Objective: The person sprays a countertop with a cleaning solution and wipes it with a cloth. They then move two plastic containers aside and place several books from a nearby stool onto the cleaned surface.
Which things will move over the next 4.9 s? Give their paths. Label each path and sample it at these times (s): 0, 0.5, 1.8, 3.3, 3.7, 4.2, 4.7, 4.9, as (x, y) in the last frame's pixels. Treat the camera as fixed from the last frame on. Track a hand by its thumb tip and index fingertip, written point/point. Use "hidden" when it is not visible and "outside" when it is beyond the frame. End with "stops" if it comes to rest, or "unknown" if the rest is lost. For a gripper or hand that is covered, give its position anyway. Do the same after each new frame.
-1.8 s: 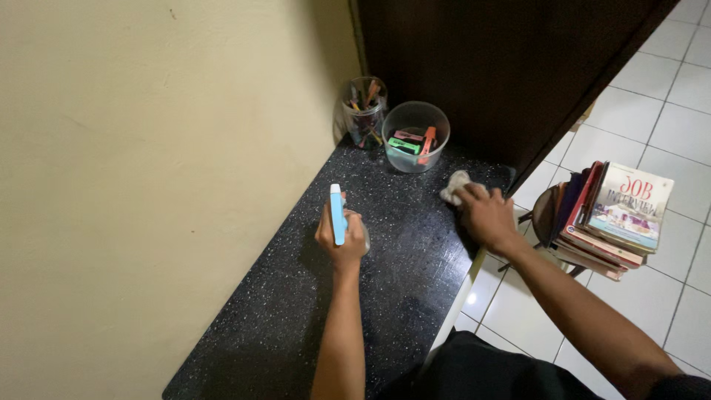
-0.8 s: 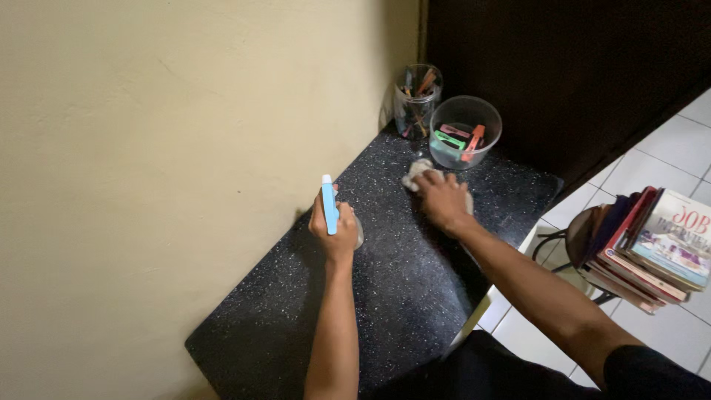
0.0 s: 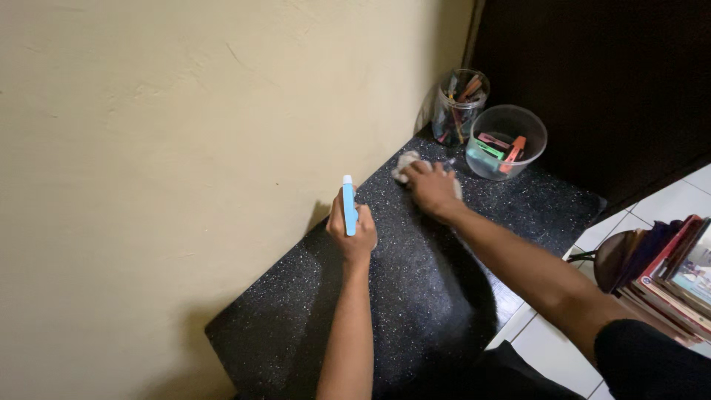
spray bottle with blue trigger head: (351, 211) (349, 210) (356, 211) (337, 243) (336, 246) (345, 249) (345, 243) (346, 250)
grey cleaning cloth: (416, 170) (416, 182) (468, 178) stops
clear plastic tub of highlighters: (505, 142) (505, 142) (500, 146) (377, 190) (404, 155) stops
clear plastic jar of pens: (459, 107) (459, 107) (459, 107) (459, 107) (459, 107) (505, 108) (463, 95) (393, 118)
left hand: (356, 205)/(350, 186) (353, 206)/(349, 186) (359, 205)/(356, 188) (338, 234)/(332, 217) (337, 236)/(334, 222) (345, 241)/(339, 222) (347, 235)/(342, 219) (347, 241)/(342, 223)
right hand: (412, 180)/(400, 168) (426, 203)/(415, 183) (503, 179)/(509, 158) (397, 216)/(392, 209) (447, 157)/(456, 129) (499, 126)/(509, 107) (480, 114)/(479, 106) (408, 144)/(410, 129)

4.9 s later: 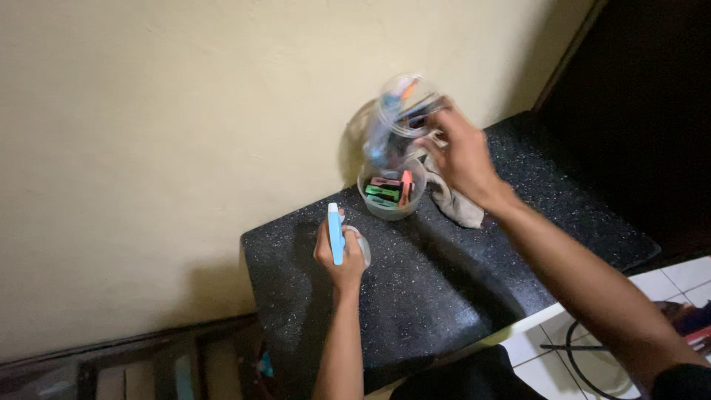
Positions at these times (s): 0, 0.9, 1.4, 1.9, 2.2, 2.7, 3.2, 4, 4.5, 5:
spray bottle with blue trigger head: (341, 238) (341, 228) (393, 219) (431, 208) (440, 199) (453, 190) (459, 185) (466, 180) stops
grey cleaning cloth: (452, 198) (452, 198) (471, 135) (513, 132) (472, 134) (535, 126) (549, 134) (572, 134) (571, 159) (569, 156)
clear plastic jar of pens: (400, 117) (353, 173) stops
left hand: (343, 229)/(340, 211) (344, 221)/(339, 201) (397, 211)/(398, 194) (436, 205)/(437, 191) (446, 196)/(448, 186) (459, 189)/(460, 170) (465, 183)/(467, 162) (472, 177)/(474, 158) (470, 178)/(473, 156) (476, 178)/(479, 157)
right hand: (415, 142)/(419, 128) (360, 182)/(356, 164) (436, 182)/(441, 157) (493, 164)/(496, 142) (461, 172)/(452, 156) (510, 155)/(514, 137) (528, 167)/(532, 152) (551, 162)/(556, 143) (539, 191)/(545, 174) (538, 186)/(540, 165)

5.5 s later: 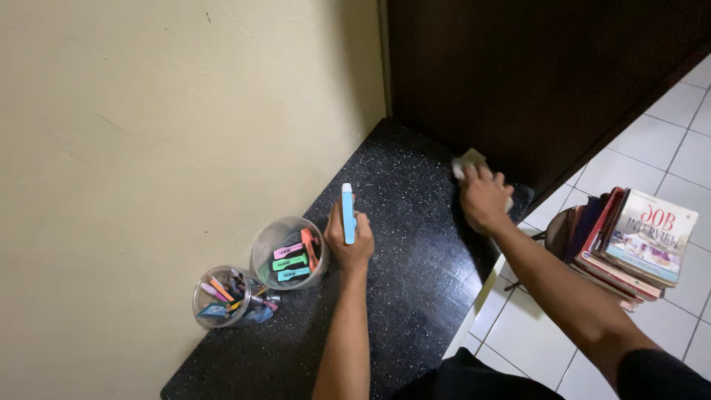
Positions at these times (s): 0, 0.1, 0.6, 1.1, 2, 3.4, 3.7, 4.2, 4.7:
spray bottle with blue trigger head: (350, 218) (351, 217) (348, 215) (353, 216) (350, 226) (347, 226) (346, 225) (349, 223) (373, 206)
grey cleaning cloth: (472, 168) (454, 163) (513, 173) (521, 181) (429, 176) (383, 178) (414, 165) (367, 174) (403, 156)
left hand: (354, 214)/(350, 195) (354, 214)/(349, 193) (349, 208)/(345, 189) (352, 212)/(347, 192) (351, 220)/(347, 201) (353, 222)/(345, 203) (353, 221)/(350, 208) (356, 219)/(349, 202) (387, 226)/(314, 204)
right hand: (463, 183)/(466, 166) (451, 181)/(447, 163) (508, 195)/(509, 170) (513, 201)/(515, 177) (427, 192)/(420, 176) (390, 196)/(377, 182) (418, 182)/(408, 167) (377, 197)/(361, 184) (405, 174)/(393, 163)

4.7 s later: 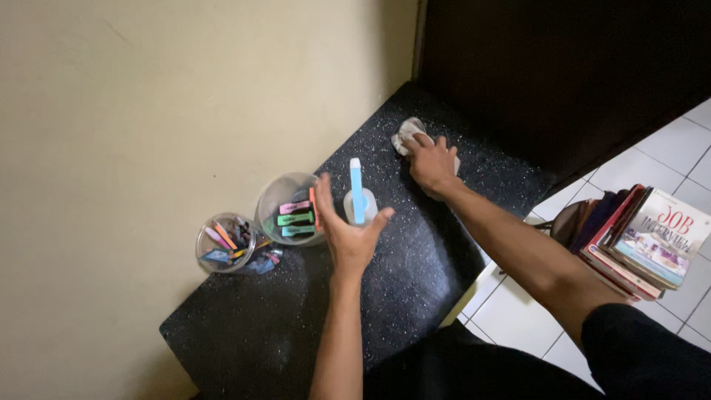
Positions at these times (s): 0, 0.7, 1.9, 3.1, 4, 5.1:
spray bottle with blue trigger head: (359, 198) (359, 198) (359, 198) (364, 272) outside outside
grey cleaning cloth: (414, 138) (439, 129) (476, 162) (501, 235) outside outside
left hand: (390, 210)/(316, 180) (563, 230)/(562, 218) (397, 203)/(371, 193) (373, 252)/(329, 228) outside outside
right hand: (414, 157)/(404, 144) (433, 147)/(427, 129) (476, 183)/(462, 165) (484, 219)/(480, 196) (499, 362)/(495, 334) outside

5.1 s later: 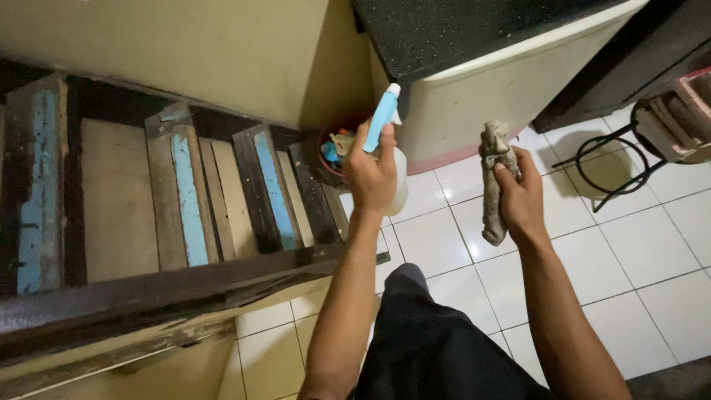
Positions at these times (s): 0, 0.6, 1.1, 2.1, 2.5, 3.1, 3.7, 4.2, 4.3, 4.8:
spray bottle with blue trigger head: (389, 144) (248, 121) (203, 110) (184, 151) (187, 150) (191, 146) (195, 141) (195, 141) (195, 141) hidden
grey cleaning cloth: (495, 181) (333, 160) (216, 139) (158, 192) (154, 191) (178, 199) (178, 199) hidden hidden hidden
left hand: (388, 127)/(386, 119) (247, 70)/(237, 74) (200, 80)/(192, 76) (177, 144)/(177, 140) (183, 148)/(171, 134) (211, 114)/(184, 104) (327, 42)/(310, 27) (495, 128)/(493, 104) (544, 143)/(542, 120) outside
right hand: (498, 166)/(497, 151) (363, 139)/(363, 126) (276, 137)/(281, 128) (218, 223)/(217, 202) (216, 224)/(221, 202) (264, 179)/(277, 164) (362, 90)/(380, 78) (542, 160)/(558, 148) (587, 176)/(605, 163) outside

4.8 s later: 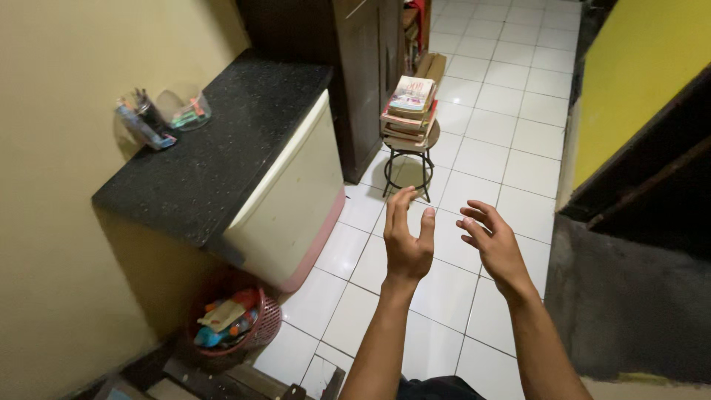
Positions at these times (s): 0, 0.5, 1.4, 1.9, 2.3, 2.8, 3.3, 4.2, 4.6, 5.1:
white Job Interview book: (412, 94) (412, 94) (412, 94) (426, 115) (430, 120) (427, 127) (422, 81) (290, 92) (289, 126) (295, 112)
left hand: (427, 210)/(415, 191) (430, 145)/(422, 132) (405, 99)/(400, 95) (415, 123)/(406, 120) (420, 132)/(404, 129) (414, 129)/(413, 128) (397, 94)/(398, 86) (284, 111)/(282, 109) (285, 137)/(286, 140) (299, 127)/(284, 111)
right hand: (467, 218)/(466, 202) (458, 162)/(459, 155) (439, 110)/(439, 112) (439, 127)/(445, 128) (435, 134)/(445, 133) (437, 138)/(442, 142) (431, 90)/(429, 87) (311, 76)/(310, 67) (306, 114)/(304, 98) (301, 124)/(300, 111)

